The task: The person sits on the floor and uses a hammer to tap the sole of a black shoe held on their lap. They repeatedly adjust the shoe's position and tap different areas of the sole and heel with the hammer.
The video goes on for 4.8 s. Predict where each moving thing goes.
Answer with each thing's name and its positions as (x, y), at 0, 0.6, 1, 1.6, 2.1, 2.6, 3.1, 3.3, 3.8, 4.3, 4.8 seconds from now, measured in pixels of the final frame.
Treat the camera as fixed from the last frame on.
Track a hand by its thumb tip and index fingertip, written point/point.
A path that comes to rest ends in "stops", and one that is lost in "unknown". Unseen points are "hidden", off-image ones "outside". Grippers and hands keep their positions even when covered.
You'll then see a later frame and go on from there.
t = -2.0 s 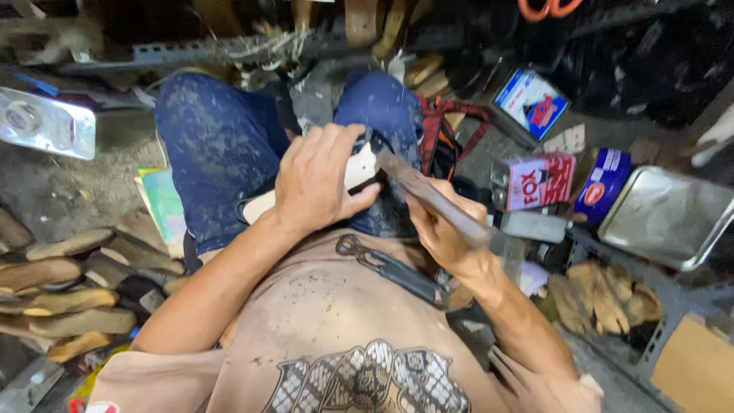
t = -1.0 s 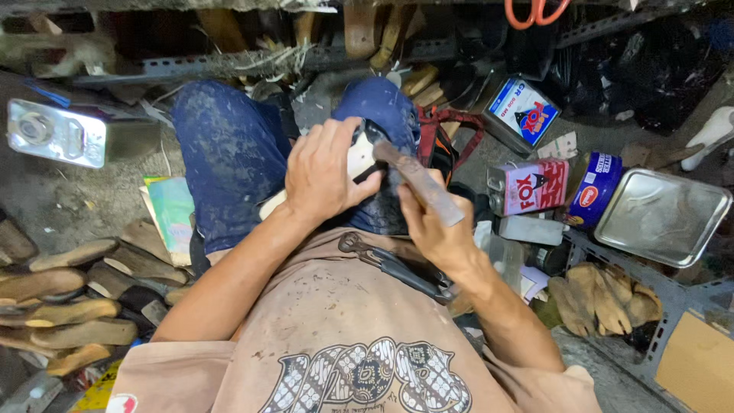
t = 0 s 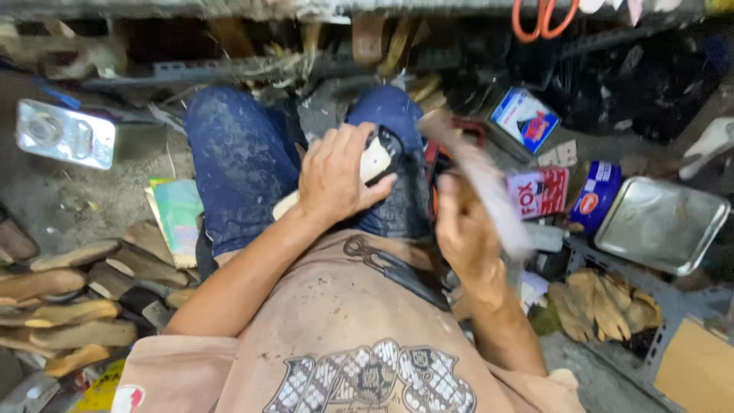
black leather shoe on a wooden last: (346, 172) (352, 175) (312, 233) (328, 241) (311, 230) (295, 230) (279, 230) (275, 231) (266, 238) (263, 234) (273, 239)
cobbler's hammer with wooden handle: (473, 189) (470, 204) (439, 208) (421, 266) (432, 229) (425, 226) (426, 225) (364, 222) (364, 224) (381, 226) (392, 222)
left hand: (394, 178)/(372, 127) (390, 183)/(359, 128) (334, 240)/(327, 201) (352, 249)/(343, 211) (329, 239)/(325, 206) (310, 237)/(308, 200) (299, 239)/(290, 204) (301, 241)/(297, 206) (292, 251)/(294, 215) (288, 242)/(282, 212) (300, 254)/(285, 212)
right hand: (409, 184)/(418, 173) (435, 192)/(439, 182) (421, 213)/(404, 205) (383, 274)/(381, 244) (394, 244)/(390, 236) (378, 221)/(386, 263) (391, 232)/(393, 278) (331, 241)/(328, 223) (334, 245)/(347, 246) (356, 235)/(370, 268) (376, 224)/(365, 251)

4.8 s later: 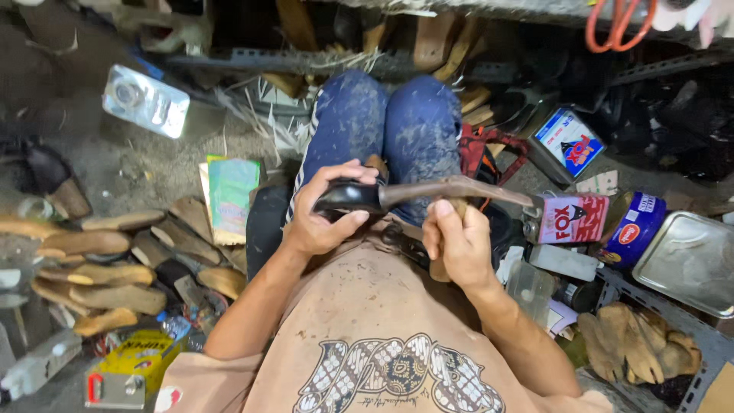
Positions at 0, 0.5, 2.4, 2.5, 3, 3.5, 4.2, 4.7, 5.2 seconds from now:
black leather shoe on a wooden last: (349, 197) (405, 171) (381, 150) (375, 154) (345, 134) (356, 140) (358, 148) (366, 165) (382, 200)
cobbler's hammer with wooden handle: (454, 202) (533, 208) outside outside stops
left hand: (373, 214)/(362, 174) (413, 220)/(397, 147) (375, 181)/(376, 160) (365, 179)/(365, 159) (308, 123)/(369, 118) (316, 131)/(378, 127) (321, 132)/(383, 131) (331, 147)/(390, 139) (387, 176)/(418, 163)
right hand: (440, 201)/(424, 228) (529, 202)/(515, 214) outside (532, 9)/outside (431, 130)/(435, 107) (438, 125)/(443, 104) (439, 126)/(442, 103) (439, 127)/(442, 105) (450, 198)/(443, 156)

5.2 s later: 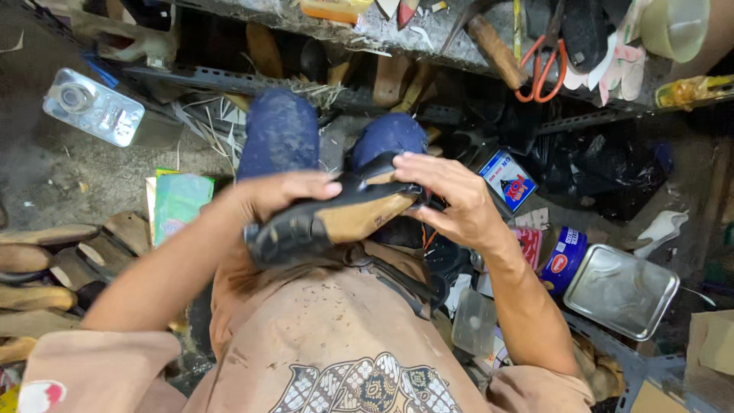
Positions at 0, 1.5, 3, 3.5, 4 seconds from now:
black leather shoe on a wooden last: (338, 210) (394, 132) (395, 132) (358, 191) (368, 155)
metal pincers with black handles: (392, 275) (396, 270) (409, 256) (399, 270) (419, 257)
left hand: (344, 187)/(373, 179) (405, 163)/(388, 100) (389, 166)/(397, 78) (323, 229)/(314, 183) (374, 162)/(361, 110)
right hand: (401, 210)/(396, 172) (407, 277)/(404, 274) (406, 271)/(411, 280) (400, 286)/(404, 288) (414, 276)/(411, 280)

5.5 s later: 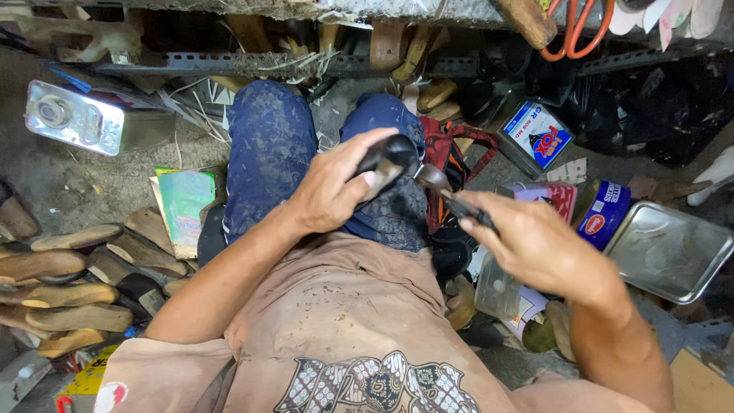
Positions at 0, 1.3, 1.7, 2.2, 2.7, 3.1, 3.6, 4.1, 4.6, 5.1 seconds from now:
black leather shoe on a wooden last: (378, 164) (379, 199) (364, 163) (380, 174) (375, 177) (370, 160) (380, 171) (379, 176) (382, 186) (374, 206)
metal pincers with black handles: (456, 200) (471, 228) (422, 252) (417, 217) (427, 219) (414, 253) (411, 218) (438, 226) (414, 248) (446, 268)
left hand: (376, 175)/(392, 134) (413, 216)/(431, 161) (373, 172)/(378, 122) (376, 199)/(396, 141) (386, 197)/(397, 150) (375, 179)/(382, 125) (390, 190)/(400, 137) (387, 193)/(403, 146) (386, 202)/(407, 156) (405, 227)/(424, 192)
right hand: (465, 230)/(461, 208) (515, 238)/(495, 202) (430, 268)/(429, 259) (425, 237)/(399, 225) (429, 239)/(424, 223) (410, 269)/(405, 265) (415, 240)/(396, 236) (440, 242)/(434, 265) (415, 277)/(395, 254) (451, 288)/(428, 267)

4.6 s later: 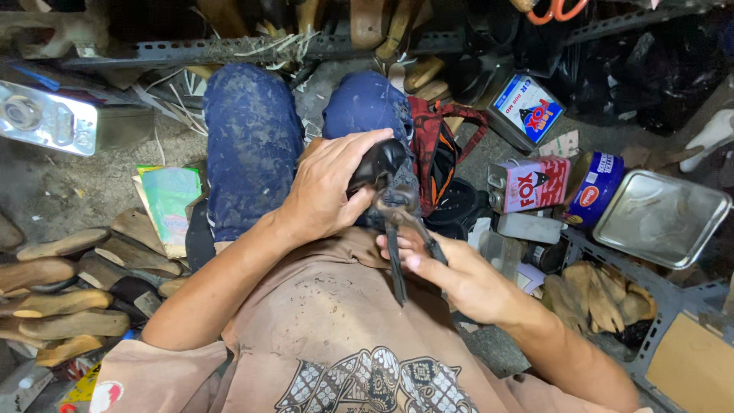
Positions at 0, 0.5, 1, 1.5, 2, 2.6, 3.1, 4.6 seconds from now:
black leather shoe on a wooden last: (367, 166) (360, 188) (352, 185) (354, 181) (353, 185) (348, 153) (348, 159) (332, 154)
metal pincers with black handles: (404, 229) (437, 248) (432, 244) (423, 240) (431, 247) (390, 203) (388, 208) (392, 172)
left hand: (373, 183)/(391, 133) (393, 208)/(410, 170) (367, 213)/(397, 163) (368, 212)/(396, 159) (378, 209)/(405, 166) (360, 170)/(369, 118) (353, 182)/(365, 129) (332, 138)/(351, 104)
right hand: (405, 258)/(384, 236) (443, 267)/(420, 248) (428, 261)/(422, 271) (419, 261)/(405, 247) (429, 268)/(424, 251) (387, 220)/(387, 198) (381, 226)/(380, 209) (399, 185)/(387, 179)

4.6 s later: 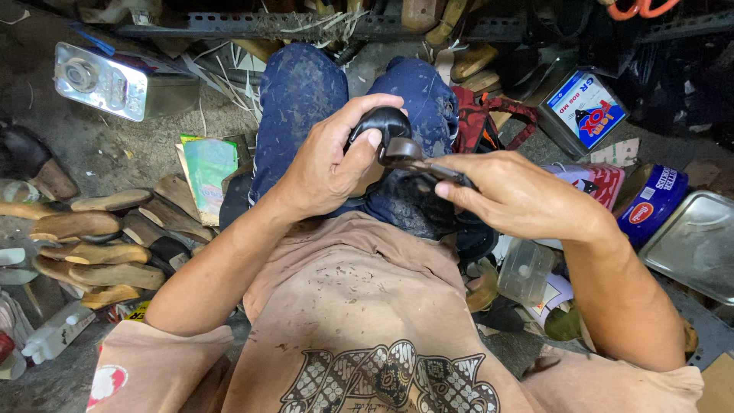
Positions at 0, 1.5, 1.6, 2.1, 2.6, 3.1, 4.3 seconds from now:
black leather shoe on a wooden last: (373, 147) (361, 151) (361, 149) (366, 146) (357, 145) (363, 145) (367, 148)
metal pincers with black handles: (434, 171) (418, 176) (418, 170) (420, 207) (417, 168) (416, 179) (419, 190)
left hand: (375, 130)/(400, 95) (364, 121)/(389, 92) (365, 123)/(390, 94) (361, 116)/(387, 91) (357, 124)/(384, 94) (362, 128)/(388, 99) (368, 145)/(392, 116)
right hand: (440, 186)/(427, 177) (418, 191)/(406, 195) (420, 186)/(406, 188) (420, 216)/(405, 210) (425, 185)/(414, 188) (424, 193)/(410, 181) (433, 213)/(426, 190)

